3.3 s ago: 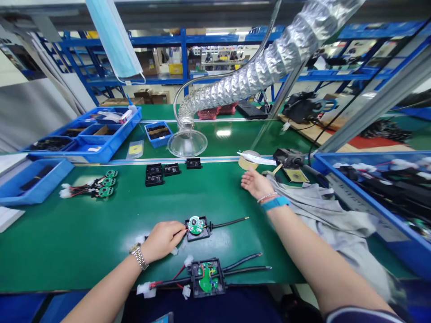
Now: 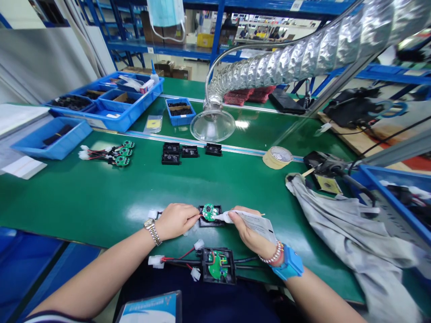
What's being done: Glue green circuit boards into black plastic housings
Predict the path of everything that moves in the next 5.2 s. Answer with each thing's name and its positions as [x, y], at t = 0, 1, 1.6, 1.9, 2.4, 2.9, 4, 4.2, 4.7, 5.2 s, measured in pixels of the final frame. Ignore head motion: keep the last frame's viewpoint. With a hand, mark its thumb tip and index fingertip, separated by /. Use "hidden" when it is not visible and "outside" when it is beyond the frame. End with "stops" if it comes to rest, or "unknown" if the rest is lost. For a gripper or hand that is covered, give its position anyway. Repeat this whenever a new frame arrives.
white glue tube: [249, 223] [238, 218] [251, 224] [248, 226] [287, 171] [296, 157] stops
left hand: [198, 215]/[195, 219] [198, 215]/[194, 218] [198, 214]/[195, 219] [198, 215]/[195, 219] [198, 215]/[195, 220] [198, 215]/[197, 218] [199, 219]/[209, 212] [204, 226]/[211, 214] stops
right hand: [230, 209]/[232, 223] [221, 206]/[223, 218] [230, 209]/[233, 223] [229, 214]/[232, 225] [279, 165]/[279, 170] [267, 164]/[268, 170] [236, 220]/[232, 221] [233, 219]/[230, 221] [228, 216]/[224, 219] [227, 221]/[226, 225]

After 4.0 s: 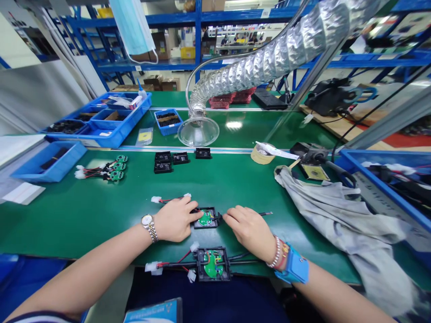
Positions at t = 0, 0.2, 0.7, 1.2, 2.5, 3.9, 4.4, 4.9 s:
left hand: [193, 222]/[202, 214] [198, 228]/[204, 216] [199, 229]/[204, 218] [199, 228]/[206, 218] [185, 218]/[195, 203] [186, 213]/[184, 217] [188, 215]/[185, 221] [187, 217]/[186, 223]
right hand: [227, 218]/[224, 220] [225, 218]/[223, 220] [220, 216]/[218, 219] [221, 221]/[221, 224] [210, 227]/[206, 222] [210, 225]/[200, 218] [208, 224]/[197, 215] [206, 224]/[197, 218]

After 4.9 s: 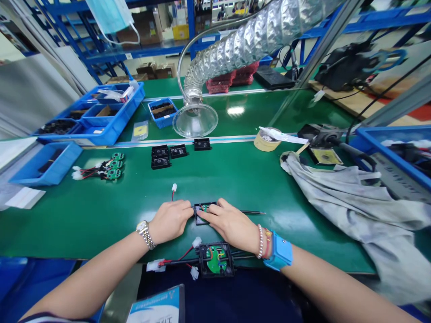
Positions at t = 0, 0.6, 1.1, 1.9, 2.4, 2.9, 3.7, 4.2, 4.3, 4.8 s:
round green circuit board with wires: [205, 212] [204, 213] [205, 213] [207, 213] [209, 229] stops
black plastic housing: [205, 213] [206, 211] [206, 212] [207, 213] [210, 229] stops
black plastic housing: [202, 144] [202, 144] [202, 144] [202, 144] [202, 144] [202, 148] [206, 200] stops
strip of green circuit boards with wires: [108, 167] [108, 167] [108, 167] [108, 167] [108, 167] [108, 167] [123, 165] [145, 160] [142, 162] [149, 163]
left hand: [187, 212]/[187, 218] [191, 213]/[191, 214] [187, 211]/[190, 215] [170, 225]/[176, 217] [164, 226]/[170, 220] [179, 198]/[185, 197] [107, 162]/[111, 157] [118, 168]/[107, 150] [118, 165]/[117, 153] [129, 166]/[127, 165]
right hand: [208, 219]/[198, 213] [211, 221]/[201, 208] [212, 221]/[201, 209] [218, 222]/[208, 200] [220, 227]/[208, 215] [208, 155]/[201, 151] [178, 192]/[174, 183] [148, 166]/[149, 161] [143, 169]/[145, 166] [138, 170]/[147, 167]

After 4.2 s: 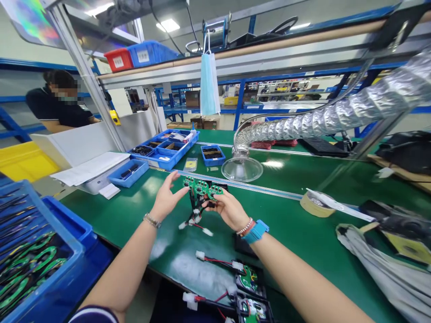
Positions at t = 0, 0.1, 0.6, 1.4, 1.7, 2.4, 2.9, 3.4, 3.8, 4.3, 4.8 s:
white glue tube: [337, 206] [337, 206] [337, 206] [337, 206] [337, 206] [337, 206] [337, 206] [374, 213] [315, 225] [299, 251] [290, 249]
round green circuit board with wires: [215, 191] [213, 192] [218, 194] [214, 195] [216, 187] [241, 229] [244, 235] stops
strip of green circuit boards with wires: [198, 188] [194, 189] [197, 192] [166, 194] stops
left hand: [189, 189]/[185, 175] [191, 188]/[189, 179] [198, 191]/[194, 189] [196, 189]/[195, 179] [219, 193]/[220, 192] [235, 230]/[232, 234] [235, 236]/[229, 240] [236, 235]/[230, 242] [236, 235]/[232, 242] stops
right hand: [212, 195]/[211, 191] [209, 196]/[208, 194] [204, 195]/[207, 195] [217, 185]/[217, 188] [223, 204]/[216, 190] [267, 237]/[263, 239] [327, 200]/[318, 214] [378, 201]/[360, 218] [306, 212]/[304, 239] [277, 242]/[270, 235] [272, 237]/[264, 236]

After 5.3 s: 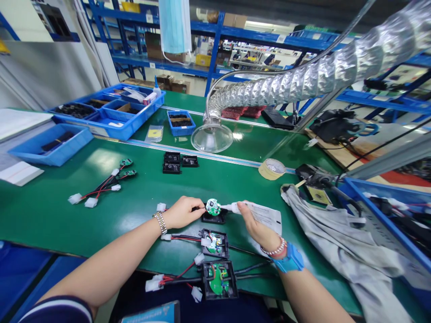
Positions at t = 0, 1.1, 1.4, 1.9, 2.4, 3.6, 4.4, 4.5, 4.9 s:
white glue tube: [253, 214] [247, 220] [240, 218] [276, 185] hidden [285, 168] stops
left hand: [204, 209]/[202, 214] [205, 209]/[203, 215] [204, 210]/[203, 215] [204, 208]/[201, 216] [204, 208]/[199, 216] [203, 209]/[210, 210] [207, 222]/[210, 216] stops
right hand: [239, 206]/[232, 207] [230, 205]/[233, 220] [224, 205]/[226, 217] [263, 177]/[268, 187] unknown

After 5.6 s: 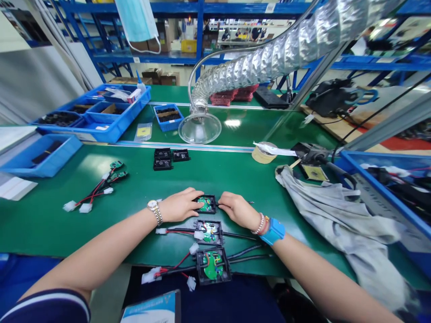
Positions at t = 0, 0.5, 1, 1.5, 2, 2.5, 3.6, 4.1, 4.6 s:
black plastic housing: [205, 205] [207, 206] [203, 206] [204, 205] [203, 205] [204, 204] [202, 202] [209, 220] [205, 239]
round green circuit board with wires: [205, 205] [205, 206] [203, 204] [202, 205] [202, 205] [202, 205] [202, 201] [209, 219] [205, 238]
left hand: [198, 213]/[202, 208] [198, 213]/[201, 207] [192, 212]/[203, 204] [188, 195]/[186, 197] [189, 202]/[187, 206] [190, 200]/[188, 203] [175, 201]/[182, 188] [176, 213]/[179, 213] [172, 248]/[177, 240]
right hand: [220, 204]/[218, 209] [217, 205]/[211, 201] [209, 212]/[206, 209] [208, 213]/[203, 210] [205, 211]/[197, 203] [205, 212]/[200, 201] [218, 212]/[211, 193] [217, 229]/[208, 206] [219, 262]/[203, 224]

